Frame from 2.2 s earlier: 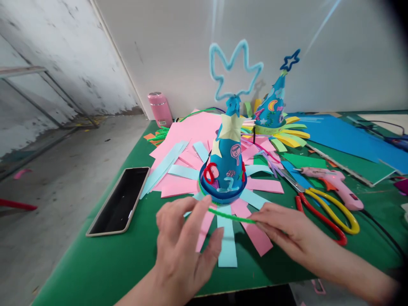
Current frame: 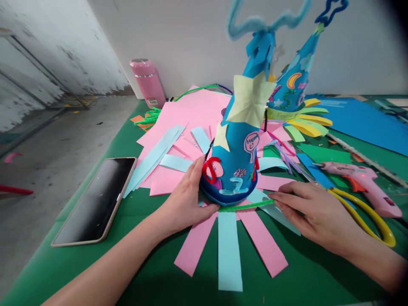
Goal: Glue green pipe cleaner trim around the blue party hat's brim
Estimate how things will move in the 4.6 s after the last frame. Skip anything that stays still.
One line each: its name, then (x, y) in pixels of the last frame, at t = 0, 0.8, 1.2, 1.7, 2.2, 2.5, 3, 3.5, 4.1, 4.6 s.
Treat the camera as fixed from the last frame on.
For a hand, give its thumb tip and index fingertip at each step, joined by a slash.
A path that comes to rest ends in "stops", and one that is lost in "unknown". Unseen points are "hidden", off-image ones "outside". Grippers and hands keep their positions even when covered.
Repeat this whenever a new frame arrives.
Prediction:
right hand: (281, 204)/(269, 198) (247, 215)/(243, 210) (255, 213)/(248, 210) (257, 216)/(254, 216) (254, 216)/(252, 218) (256, 212)/(251, 213) (255, 208)/(245, 204) (253, 201)/(248, 202) (246, 203)/(257, 204) (242, 202)/(257, 186)

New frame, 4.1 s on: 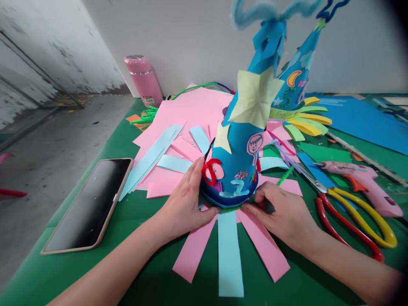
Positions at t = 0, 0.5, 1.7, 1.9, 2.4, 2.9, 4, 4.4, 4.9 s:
blue party hat with light blue crown topper and paper strips: (239, 148) (237, 150) (233, 153) (232, 154) (230, 152) (227, 153) (228, 152) (221, 159) (219, 158)
green pipe cleaner: (235, 207) (235, 207) (233, 208) (233, 208) (232, 206) (234, 205) (230, 205) (223, 214) (217, 213)
left hand: (213, 206)/(205, 156) (214, 205)/(205, 156) (193, 186)/(187, 149) (161, 174)/(171, 184) (208, 216)/(193, 200) (222, 204)/(197, 158) (180, 195)/(194, 184) (170, 183)/(184, 174) (185, 204)/(187, 207)
right hand: (247, 205)/(258, 206) (242, 204)/(258, 187) (244, 203)/(256, 159) (244, 204)/(256, 159) (244, 205)/(254, 160) (244, 204)/(257, 158) (244, 204)/(259, 157) (230, 213)/(251, 163) (225, 215)/(253, 164)

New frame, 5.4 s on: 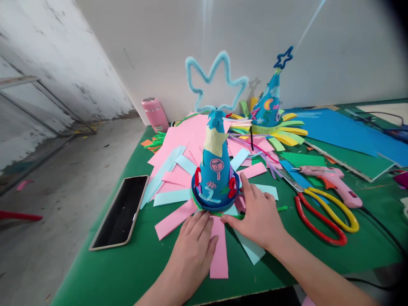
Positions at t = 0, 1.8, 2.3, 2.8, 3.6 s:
green pipe cleaner: (218, 214) (231, 211) stops
right hand: (225, 213)/(241, 173) (235, 136)/(235, 131) (220, 141)/(220, 136) (233, 139)/(232, 135) (258, 168)/(250, 168)

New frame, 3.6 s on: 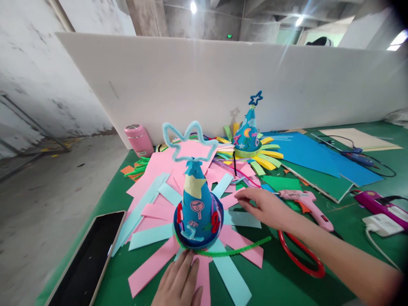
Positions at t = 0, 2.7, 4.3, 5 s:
translucent glue stick: hidden (295, 160) hidden (304, 173)
left hand: (199, 285)/(199, 261) (201, 287)/(204, 260) (300, 284)/(307, 300) (330, 237)/(314, 222)
right hand: (242, 201)/(234, 200) (312, 170)/(308, 172) unknown

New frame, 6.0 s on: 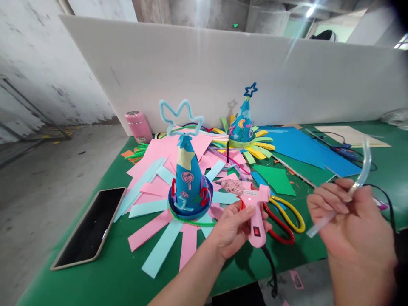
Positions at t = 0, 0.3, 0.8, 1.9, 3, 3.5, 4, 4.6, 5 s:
pink hot glue gun: (251, 197) (247, 200) (245, 200) (244, 201) (243, 203) (245, 205) (251, 207) (250, 206) (241, 211)
translucent glue stick: (353, 192) (352, 213) (335, 206) (328, 205) (321, 199) (315, 198) (306, 212) (295, 191) (272, 195)
left hand: (255, 207)/(260, 206) (250, 210)/(257, 209) (248, 210)/(255, 209) (252, 213)/(252, 213) (256, 217)/(258, 218) (259, 217)/(259, 221) (260, 220)/(258, 225) (196, 265)/(206, 259) (197, 244)/(201, 228)
right hand: (354, 182)/(347, 188) (391, 198)/(341, 203) (363, 205)/(323, 205) (292, 197)/(284, 197) (283, 193)/(281, 201) (283, 194)/(283, 207) (256, 220)/(251, 208) (251, 215)/(245, 213) (240, 221)/(239, 223)

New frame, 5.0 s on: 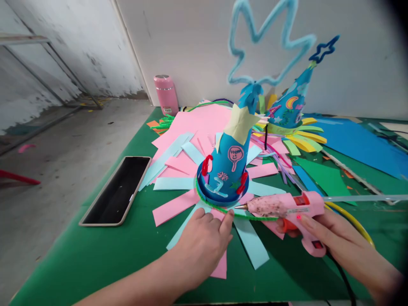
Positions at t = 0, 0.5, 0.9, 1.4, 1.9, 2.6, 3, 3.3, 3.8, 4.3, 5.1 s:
green pipe cleaner: (238, 214) (234, 215) (233, 215) (231, 220) (230, 219) (229, 219) (230, 218) (229, 218) (230, 217) (231, 217) (233, 216)
pink hot glue gun: (295, 208) (279, 208) (280, 208) (272, 209) (265, 219) (266, 223) (273, 222) (262, 221) (267, 221) (273, 217) (283, 212)
translucent glue stick: (366, 198) (341, 199) (338, 201) (330, 203) (321, 229) (320, 241) (324, 238) (317, 239) (324, 236) (331, 230) (346, 218)
left hand: (227, 233)/(231, 216) (225, 233)/(229, 220) (222, 239)/(233, 215) (214, 240)/(230, 216) (217, 242)/(230, 218) (218, 244)/(229, 220) (218, 246)/(231, 220) (220, 248)/(231, 222) (219, 249)/(232, 221) (219, 251)/(231, 220) (221, 244)/(232, 217)
right hand: (295, 222)/(287, 223) (278, 222)/(273, 227) (278, 223)/(275, 229) (271, 222)/(268, 228) (263, 237)/(252, 213) (264, 239)/(256, 215) (270, 238)/(261, 215) (261, 238)/(252, 215) (265, 238)/(259, 214) (273, 233)/(262, 208) (283, 226)/(276, 220)

